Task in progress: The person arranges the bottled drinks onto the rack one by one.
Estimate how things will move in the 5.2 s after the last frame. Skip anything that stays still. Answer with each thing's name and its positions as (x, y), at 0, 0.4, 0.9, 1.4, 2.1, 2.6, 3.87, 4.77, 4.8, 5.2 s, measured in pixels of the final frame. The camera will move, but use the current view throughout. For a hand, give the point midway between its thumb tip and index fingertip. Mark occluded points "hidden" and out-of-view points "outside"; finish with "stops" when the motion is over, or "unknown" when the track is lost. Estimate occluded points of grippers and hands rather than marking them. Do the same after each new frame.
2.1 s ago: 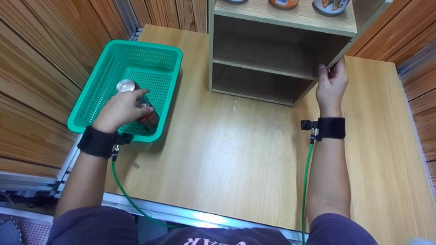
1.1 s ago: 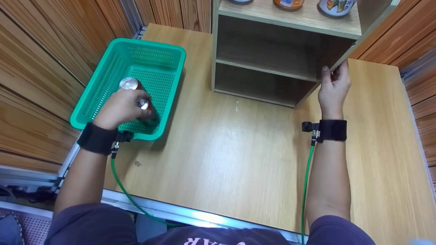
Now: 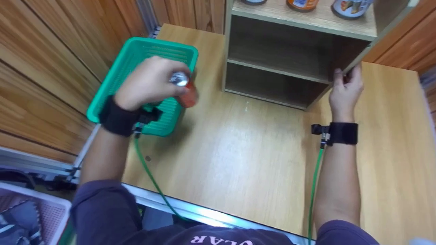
red drink can: (185, 91) (213, 99) (239, 111) (254, 128) (256, 137) (256, 137) (256, 133) stops
left hand: (192, 84) (223, 93) (251, 106) (265, 122) (268, 132) (269, 135) (231, 39) (230, 44) stops

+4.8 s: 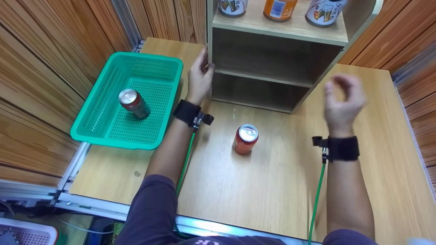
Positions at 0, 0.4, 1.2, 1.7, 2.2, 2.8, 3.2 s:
red drink can: (246, 140) (246, 140) (246, 136) (250, 97) (239, 65) (233, 52) (232, 51)

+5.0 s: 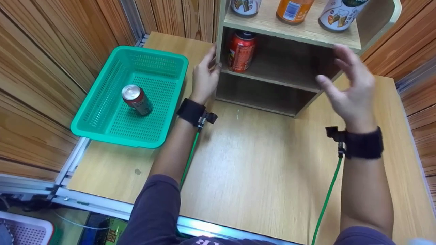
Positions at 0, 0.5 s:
right hand: (331, 62) (364, 72)

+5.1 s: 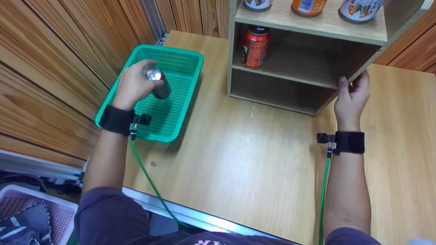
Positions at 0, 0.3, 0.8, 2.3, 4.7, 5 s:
red drink can: (158, 83) (175, 78) (234, 104) (271, 136) stops
left hand: (164, 71) (183, 66) (245, 93) (285, 133) unknown

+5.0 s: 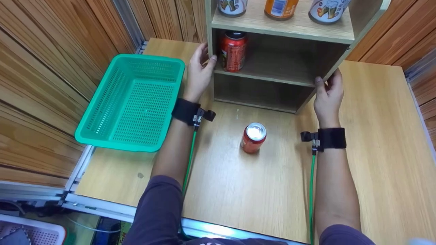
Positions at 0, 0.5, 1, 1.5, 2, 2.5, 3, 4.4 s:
red drink can: (253, 138) (253, 138) (253, 138) (252, 138) (252, 138) (263, 117) (287, 82) (299, 64)
right hand: (327, 71) (331, 78) (277, 109) (256, 132) (253, 134) (265, 115) (291, 74) (302, 56)

